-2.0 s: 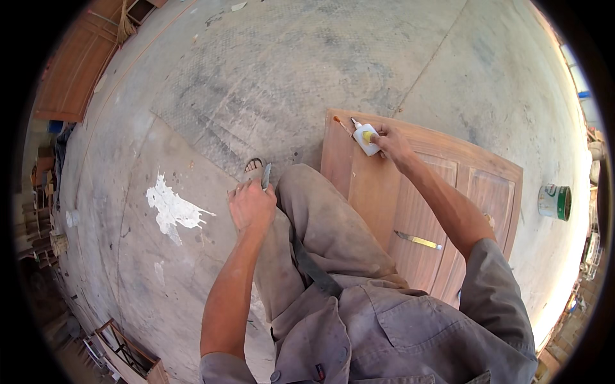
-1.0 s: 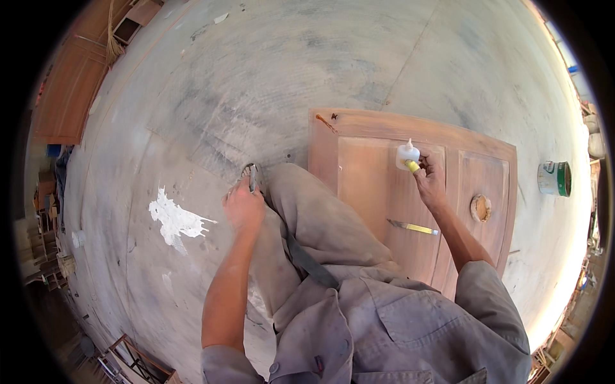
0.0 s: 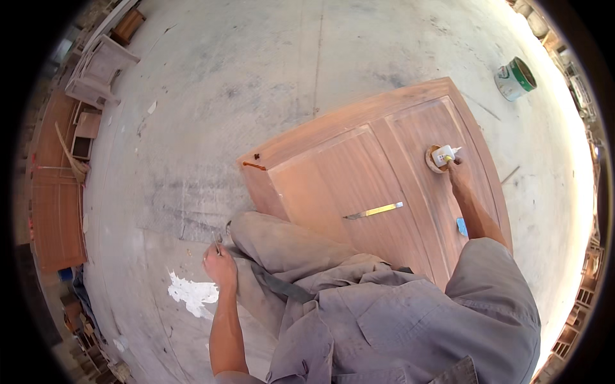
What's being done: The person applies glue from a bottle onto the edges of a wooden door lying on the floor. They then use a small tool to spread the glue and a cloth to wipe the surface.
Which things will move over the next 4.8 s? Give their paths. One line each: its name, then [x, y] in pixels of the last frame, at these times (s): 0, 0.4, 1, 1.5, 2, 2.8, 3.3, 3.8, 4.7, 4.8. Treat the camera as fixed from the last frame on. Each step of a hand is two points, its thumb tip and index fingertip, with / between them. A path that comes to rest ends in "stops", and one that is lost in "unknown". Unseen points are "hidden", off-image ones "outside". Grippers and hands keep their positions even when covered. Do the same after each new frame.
blue-backed sandpaper piece: [218, 245] [223, 238] [282, 237] [262, 233] [296, 222] [297, 145] [275, 145] [279, 141] [273, 154] [279, 156]
left hand: [220, 246]/[216, 245] [226, 244]/[222, 240] [267, 235]/[275, 227] [252, 251]/[257, 249] [224, 253]/[221, 250] [225, 243]/[227, 248] stops
right hand: [449, 159]/[451, 157] [460, 162]/[459, 160] [314, 231]/[280, 227] [256, 231]/[251, 232] [305, 232]/[282, 226] [298, 147]/[294, 143] [277, 161]/[263, 144] [281, 156]/[266, 144] [283, 171]/[264, 158] [285, 173]/[265, 160]

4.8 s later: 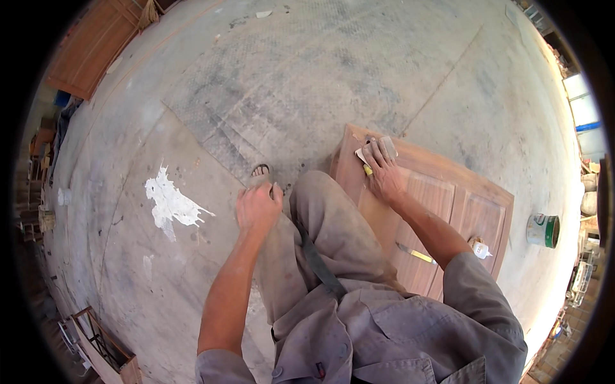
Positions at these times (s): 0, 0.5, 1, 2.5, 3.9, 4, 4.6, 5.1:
blue-backed sandpaper piece: [377, 151] [366, 137] [369, 142] [287, 189] [277, 182] stops
yellow-handled scraper blade: [418, 253] [418, 253] [418, 253] [418, 253] [399, 226] [403, 224] [397, 180] [414, 216]
left hand: [275, 186]/[269, 194] [277, 185]/[271, 193] [276, 185]/[269, 192] [274, 191]/[274, 181] [265, 185]/[261, 182] stops
right hand: [369, 168]/[364, 145] [362, 158]/[354, 135] [363, 161]/[356, 139] [305, 185]/[304, 175] [400, 233]/[397, 227] [405, 226]/[402, 215] [398, 202]/[401, 176] [414, 226]/[424, 206]

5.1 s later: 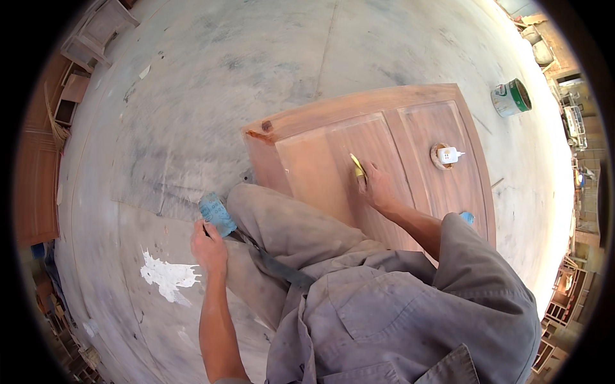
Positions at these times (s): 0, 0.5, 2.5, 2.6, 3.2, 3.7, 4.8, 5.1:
yellow-handled scraper blade: [357, 164] [384, 140] [393, 147] [393, 147] [367, 154] [282, 160] [279, 149] [280, 146]
right hand: [363, 173]/[361, 150] [388, 150]/[385, 131] [397, 154]/[389, 138] [397, 155]/[389, 139] [374, 168]/[363, 150] [293, 171]/[280, 154] [290, 162]/[276, 143] [295, 157]/[277, 139]

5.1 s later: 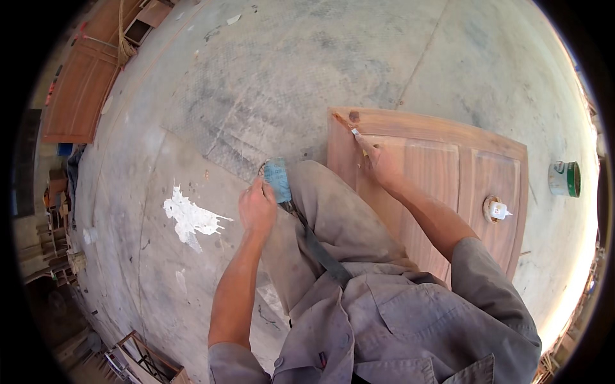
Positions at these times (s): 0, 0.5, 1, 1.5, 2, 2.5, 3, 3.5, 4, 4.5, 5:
yellow-handled scraper blade: [360, 141] [379, 141] [375, 138] [367, 137] [372, 141] [360, 133] [356, 133] [355, 132] [345, 121] [357, 134] [368, 133]
right hand: [367, 156]/[357, 133] [390, 151]/[373, 133] [388, 147]/[369, 134] [382, 148]/[361, 133] [382, 149]/[363, 133] [374, 145]/[355, 127] [367, 147]/[352, 129] [365, 145]/[351, 128] [356, 132]/[342, 116] [367, 145]/[351, 128] [380, 144]/[363, 129]

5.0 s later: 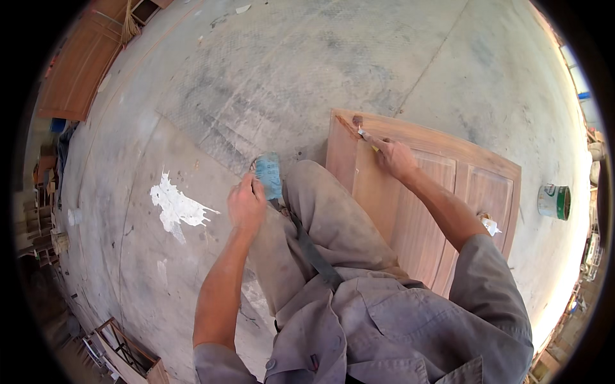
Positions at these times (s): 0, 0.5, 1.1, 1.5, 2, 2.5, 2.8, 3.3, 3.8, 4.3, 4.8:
yellow-handled scraper blade: [370, 138] [369, 140] [363, 151] [358, 138] [357, 143] [345, 124] [345, 122] [356, 144] [368, 143] [365, 132] [369, 142]
right hand: [382, 150]/[366, 134] [380, 153]/[365, 134] [371, 163]/[358, 143] [363, 151]/[354, 132] [363, 155]/[352, 134] [356, 141]/[343, 120] [354, 135]/[341, 115] [362, 159]/[352, 136] [373, 159]/[365, 136] [372, 149]/[364, 124] [374, 153]/[362, 129]

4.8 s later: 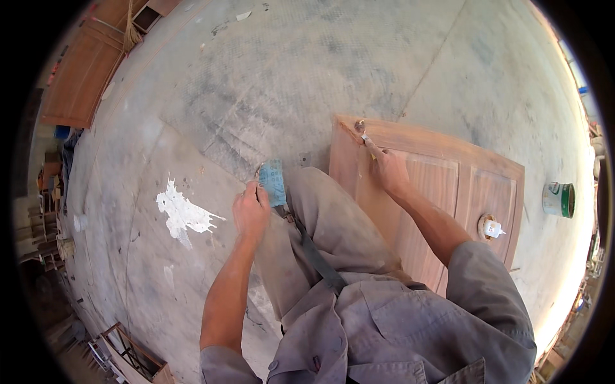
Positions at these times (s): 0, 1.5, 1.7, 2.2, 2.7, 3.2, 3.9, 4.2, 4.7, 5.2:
blue-backed sandpaper piece: [272, 183] [271, 182] [272, 184] [272, 183] [271, 183] [272, 183] [271, 184] [268, 181] [265, 180] [375, 206]
yellow-handled scraper blade: [371, 146] [367, 142] [363, 135] [366, 136] [374, 142] [363, 132] [364, 146] [327, 157] [369, 233] [397, 182]
left hand: [261, 189]/[258, 186] [260, 188]/[257, 184] [261, 189]/[258, 186] [260, 190]/[257, 186] [260, 187]/[257, 184] [260, 189]/[258, 185] [260, 189]/[256, 187] [257, 187]/[254, 185] [253, 186]/[251, 180] [357, 203]/[357, 195]
right hand: [377, 157]/[364, 133] [372, 154]/[364, 132] [368, 151]/[360, 128] [375, 152]/[367, 129] [380, 148]/[370, 126] [370, 149]/[362, 126] [369, 158]/[359, 136] [341, 173]/[328, 152] [371, 242]/[369, 225] [383, 196]/[376, 195]

